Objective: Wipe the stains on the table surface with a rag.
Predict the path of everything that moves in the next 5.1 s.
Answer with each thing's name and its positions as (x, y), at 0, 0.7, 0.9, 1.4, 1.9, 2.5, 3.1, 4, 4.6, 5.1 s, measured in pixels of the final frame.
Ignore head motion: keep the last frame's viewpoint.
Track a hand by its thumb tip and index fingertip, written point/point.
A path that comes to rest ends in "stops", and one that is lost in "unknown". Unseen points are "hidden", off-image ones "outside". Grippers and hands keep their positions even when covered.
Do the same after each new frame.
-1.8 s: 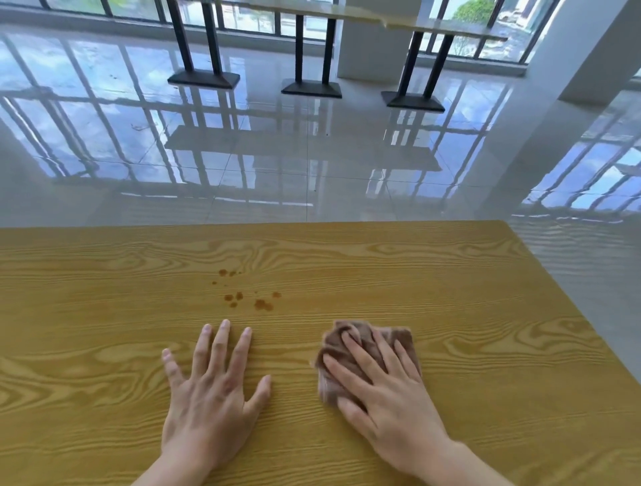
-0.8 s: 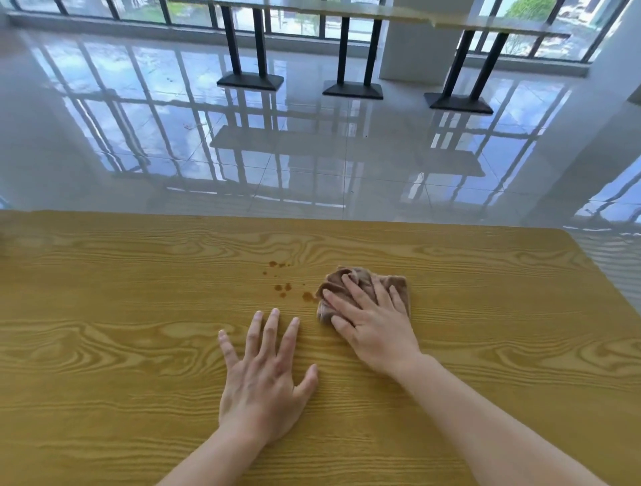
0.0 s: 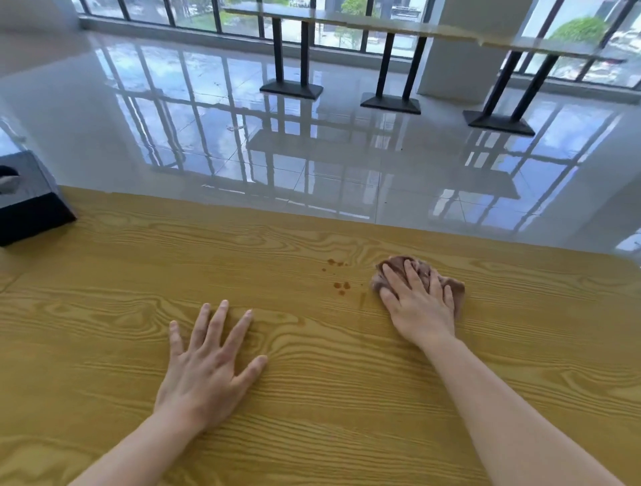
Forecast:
brown rag: (417, 285) (337, 313) (381, 330) (346, 318) (302, 306) (225, 320) (226, 270) (234, 359) (240, 451) (180, 405)
left hand: (262, 354)/(245, 305) (263, 357)/(246, 311) (264, 358)/(247, 313) (262, 355)/(241, 311) (187, 353)/(184, 314) (92, 413)/(73, 362) (88, 419)/(82, 383) (94, 412)/(75, 362) (148, 485)/(168, 413) (131, 479)/(134, 410)
right hand: (383, 284)/(385, 261) (307, 341)/(303, 305) (359, 358)/(350, 322) (331, 350)/(318, 319) (286, 328)/(279, 301) (214, 346)/(205, 316) (210, 282)/(215, 258) (222, 400)/(227, 359) outside/(218, 448) (179, 427)/(179, 376)

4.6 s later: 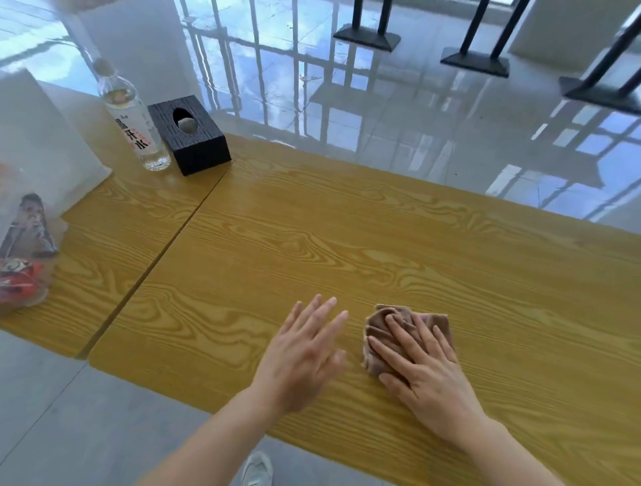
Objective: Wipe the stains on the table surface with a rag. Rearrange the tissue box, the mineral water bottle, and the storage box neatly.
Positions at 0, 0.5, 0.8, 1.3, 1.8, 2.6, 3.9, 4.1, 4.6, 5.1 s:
brown rag: (406, 340) (355, 301) (353, 299) (255, 290) (219, 249) (150, 218) (142, 212) stops
left hand: (342, 348)/(344, 309) (325, 344)/(316, 304) (359, 327)/(350, 286) (251, 316)/(235, 283) (204, 267)/(193, 238) (144, 222)/(119, 197) (127, 204)/(117, 194) (102, 171)/(97, 158) outside outside
right hand: (385, 374)/(376, 338) (353, 319)/(347, 287) (365, 328)/(368, 293) (260, 310)/(263, 279) (210, 260)/(223, 238) (138, 215)/(148, 195) (146, 182)/(143, 173) (167, 154)/(164, 145) (86, 73)/(94, 36) (106, 78)/(100, 66)

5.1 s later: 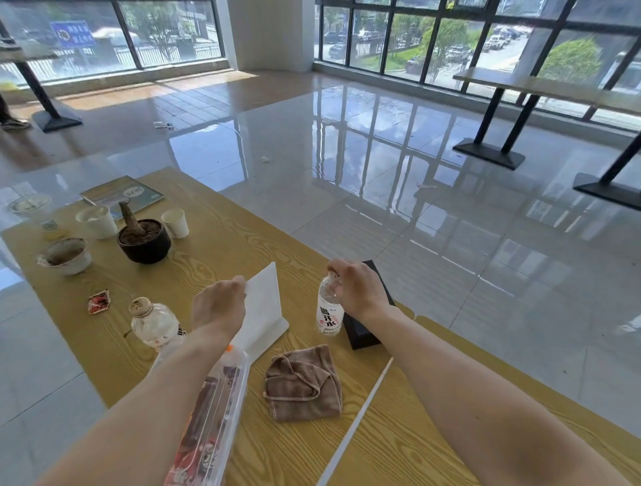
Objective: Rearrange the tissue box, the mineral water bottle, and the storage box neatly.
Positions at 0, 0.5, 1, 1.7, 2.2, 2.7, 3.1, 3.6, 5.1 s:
white sign stand: (258, 312) (267, 282) (319, 314) (501, 458) outside outside outside outside outside
clear water bottle with white label: (330, 305) (333, 309) (402, 351) outside outside outside outside outside outside
left hand: (237, 290)/(236, 295) (237, 268)/(242, 269) (286, 293)/(296, 294) (481, 432)/(500, 449) outside outside outside outside outside
right hand: (335, 283)/(331, 269) (342, 289)/(342, 284) (425, 325)/(419, 311) outside outside outside outside outside unknown

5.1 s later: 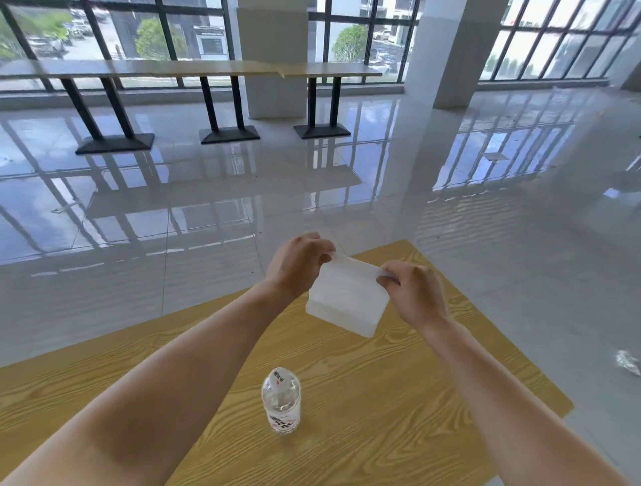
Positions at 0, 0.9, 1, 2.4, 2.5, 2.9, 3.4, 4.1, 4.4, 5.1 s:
white sign stand: (349, 295) (416, 274) (421, 274) (423, 258) (423, 256) (419, 248) (417, 246) (418, 244) stops
left hand: (323, 253)/(330, 254) (403, 234)/(414, 237) (406, 233)/(419, 236) (431, 211)/(417, 204) (429, 209)/(416, 202) (426, 203)/(413, 198) (424, 201)/(411, 195) (421, 194)/(407, 192) (418, 208)/(405, 195) (393, 226)/(378, 198)
right hand: (384, 277)/(381, 280) (453, 269)/(467, 274) (457, 271)/(475, 269) (448, 254)/(456, 253) (447, 251)/(455, 250) (444, 240)/(450, 241) (440, 238)/(447, 239) (436, 230)/(446, 220) (448, 218)/(452, 215) (422, 225)/(426, 209)

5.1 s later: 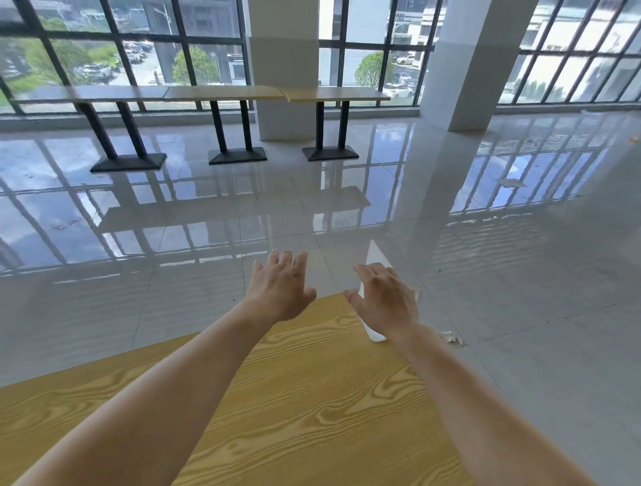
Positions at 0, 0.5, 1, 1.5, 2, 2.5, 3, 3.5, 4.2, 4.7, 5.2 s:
left hand: (313, 286)/(301, 249) (185, 318)/(160, 275) outside outside outside outside outside outside outside outside outside
right hand: (347, 287)/(358, 266) (223, 317)/(231, 287) outside outside outside outside outside outside outside outside outside

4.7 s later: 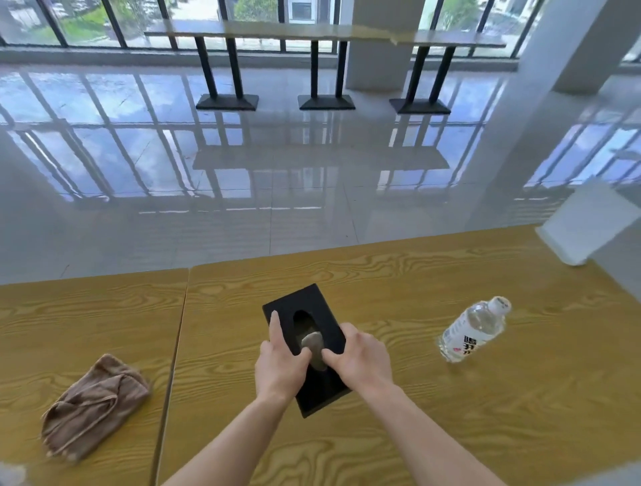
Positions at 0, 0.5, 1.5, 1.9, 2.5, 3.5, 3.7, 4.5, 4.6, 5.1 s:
black tissue box: (311, 349) (401, 401) (534, 437) (563, 413) (567, 384) (572, 389) (572, 389) (572, 389) (572, 389) hidden
left hand: (306, 346)/(271, 309) (404, 400)/(355, 362) (522, 427)/(460, 392) (547, 404)/(489, 376) (553, 377)/(502, 348) (578, 396)/(557, 350) (544, 429)/(518, 376) outside/(308, 440) outside/(267, 450) outside
right hand: (322, 347)/(337, 337) (424, 397)/(434, 387) (574, 434)/(550, 404) (605, 411)/(589, 393) (593, 377)/(581, 358) (577, 362)/(565, 331) (556, 380)/(542, 344) (363, 469)/(353, 411) (330, 475)/(321, 418) (177, 476)/(163, 436)

